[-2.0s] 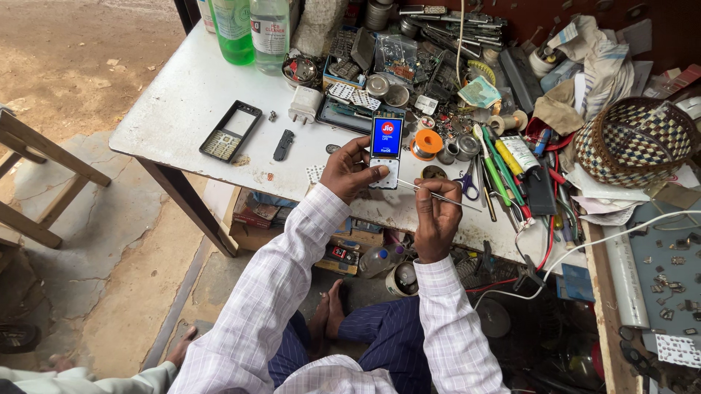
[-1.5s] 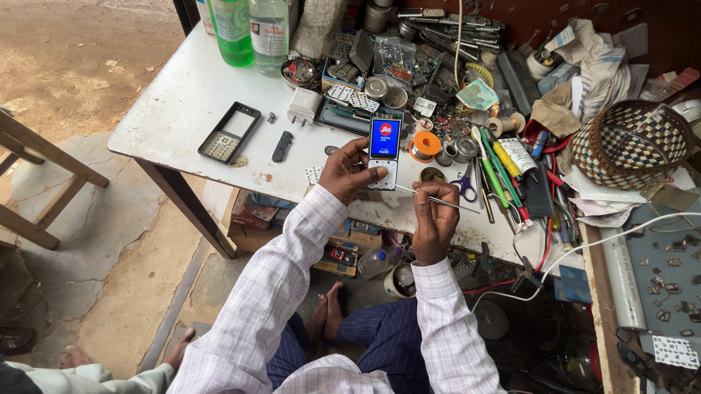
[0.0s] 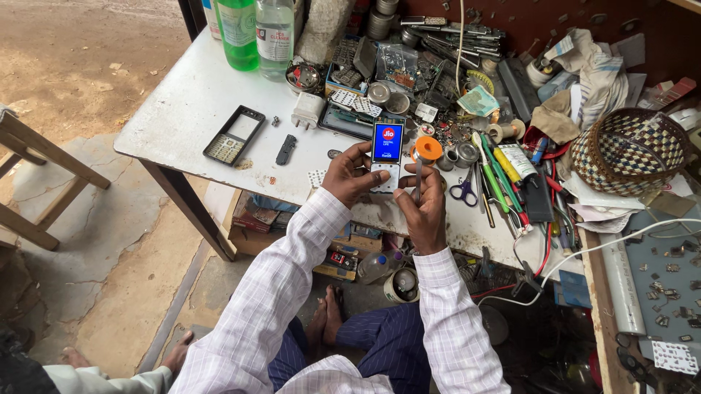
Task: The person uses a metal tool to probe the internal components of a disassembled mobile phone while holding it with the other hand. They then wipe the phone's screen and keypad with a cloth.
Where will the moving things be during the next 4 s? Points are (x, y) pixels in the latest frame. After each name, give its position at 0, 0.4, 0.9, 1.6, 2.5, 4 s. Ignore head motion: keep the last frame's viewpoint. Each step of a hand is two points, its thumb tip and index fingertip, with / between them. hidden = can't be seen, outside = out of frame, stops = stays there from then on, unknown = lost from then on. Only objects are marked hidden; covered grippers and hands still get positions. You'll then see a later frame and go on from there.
metal tweezers: (417, 183) (418, 183) (423, 184) (443, 173) (446, 186) (454, 181)
right hand: (398, 191)/(409, 169) (397, 192)/(409, 171) (401, 195)/(412, 171) (426, 183)/(430, 165) (433, 184)/(434, 170) (446, 181)/(447, 172)

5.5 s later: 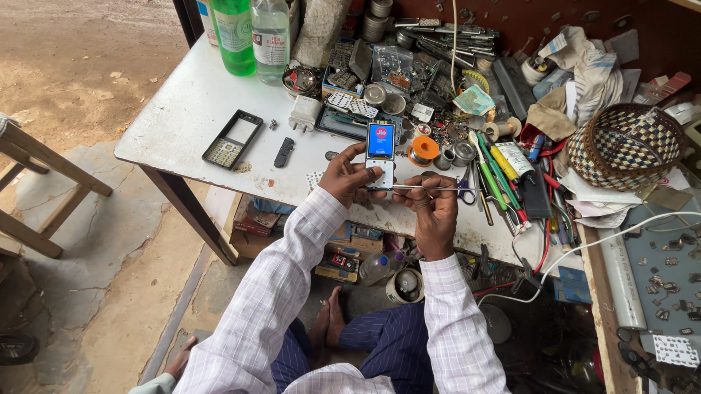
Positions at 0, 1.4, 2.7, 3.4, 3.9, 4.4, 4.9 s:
metal tweezers: (434, 188) (433, 188) (434, 186) (435, 185) (433, 186) (431, 187) (410, 185)
right hand: (417, 189)/(425, 183) (417, 188)/(424, 183) (415, 187)/(423, 181) (415, 185)/(422, 180) (416, 185)/(424, 180) (420, 189)/(427, 183) (397, 194)/(399, 181)

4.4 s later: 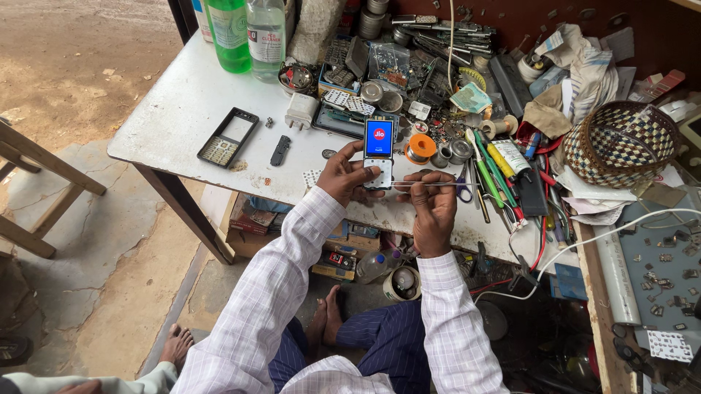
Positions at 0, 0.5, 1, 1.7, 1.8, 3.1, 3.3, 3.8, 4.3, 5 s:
metal tweezers: (429, 184) (407, 182) (392, 190) (396, 195) (397, 195) (399, 180) (399, 174) (425, 133) (434, 193) (415, 206)
white keypad dome sheet: (378, 174) (378, 173) (380, 171) (383, 171) (384, 172) (380, 166) (379, 164) (398, 134) (417, 176) (401, 184)
left hand: (377, 169)/(374, 144) (376, 167)/(373, 143) (378, 170)/(377, 145) (387, 184)/(384, 142) (389, 190)/(383, 140) (382, 181)/(380, 144) stops
right hand: (418, 186)/(426, 179) (394, 190)/(397, 177) (397, 192)/(388, 179) (399, 189)/(395, 177) (399, 190)/(396, 175) (390, 171)/(393, 159) (389, 166)/(393, 157) (417, 136)/(417, 133) (425, 186)/(428, 178) (404, 196)/(406, 188)

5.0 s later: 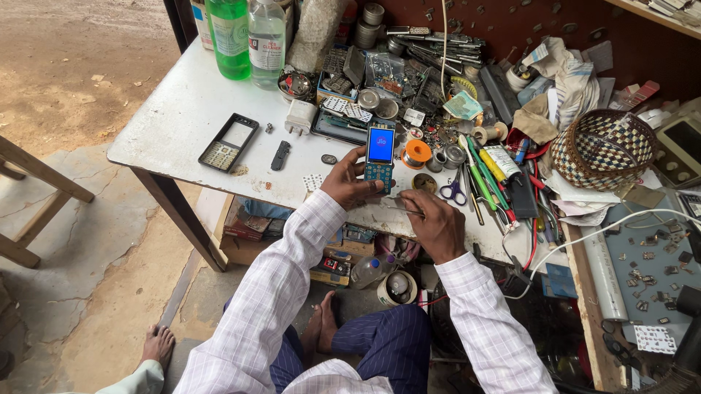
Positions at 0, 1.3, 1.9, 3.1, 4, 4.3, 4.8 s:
disassembled phone with blue screen: (379, 161) (376, 159) (370, 173) (355, 206) stops
metal tweezers: (414, 211) (443, 219) (449, 220) stops
white cloth with blue stripes: (567, 78) (567, 78) (567, 78) (567, 78) (579, 79) (585, 40) (516, 50)
left hand: (380, 184)/(375, 148) (357, 176)/(370, 147) (364, 197)/(362, 167) (351, 264)/(356, 247) (305, 245)/(306, 221) (374, 181)/(377, 148) (476, 84)/(403, 4)
right hand: (403, 202)/(404, 194) (451, 223)/(450, 214) (371, 215)/(401, 181) (382, 233)/(398, 190) (593, 65)/(598, 62) (629, 9)/outside outside

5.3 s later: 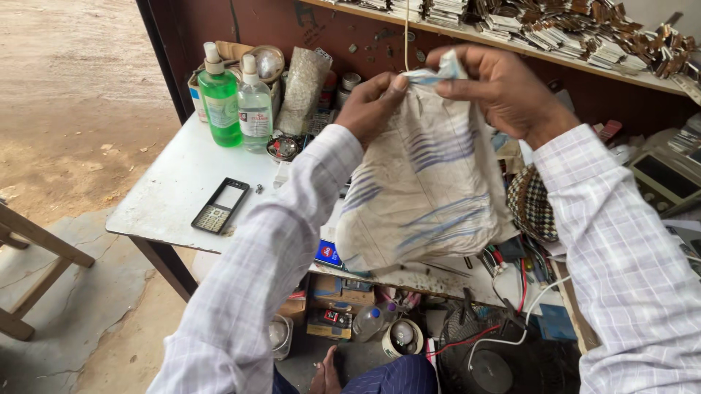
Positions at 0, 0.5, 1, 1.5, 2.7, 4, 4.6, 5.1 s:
white cloth with blue stripes: (422, 175) (387, 137) (386, 138) (318, 131) (309, 135) (313, 135) (302, 142) (302, 141)
left hand: (406, 81)/(404, 99) (423, 84)/(408, 53) (286, 79)/(269, 59) (261, 57)/(249, 49) (272, 103)/(235, 80) (262, 79)/(220, 24) (250, 57)/(240, 54) (248, 55)/(240, 54)
right hand: (444, 85)/(433, 67) (454, 58)/(422, 51) (383, 24)/(381, 25) (304, 53)/(300, 53) (280, 62)/(275, 61) (283, 69)/(277, 65) (262, 70)/(257, 67) (261, 69)/(255, 66)

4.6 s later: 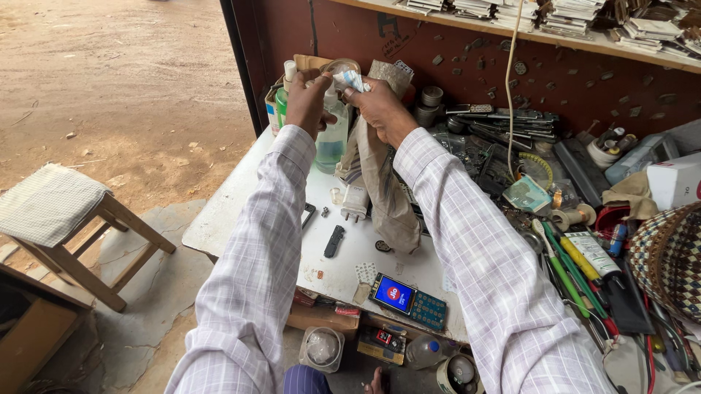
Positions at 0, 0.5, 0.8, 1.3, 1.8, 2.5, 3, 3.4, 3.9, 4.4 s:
white cloth with blue stripes: (378, 170) (378, 170) (376, 170) (378, 162) (371, 175) (383, 153) (454, 295) outside outside outside
clear spray bottle: (332, 131) (331, 131) (330, 132) (330, 130) (329, 130) (328, 135) (320, 197) stops
left hand: (329, 73)/(318, 69) (327, 72)/(319, 70) (328, 73)/(317, 71) (323, 69)/(320, 74) (327, 67)/(322, 72) (323, 61)/(319, 70) (382, 202)/(373, 159) (389, 335)/(407, 261) (391, 331)/(405, 258) (389, 328)/(402, 256)
right hand: (340, 87)/(335, 83) (339, 86)/(333, 83) (337, 87)/(331, 83) (351, 75)/(349, 77) (335, 85)/(329, 82) (368, 64)/(365, 61) unknown

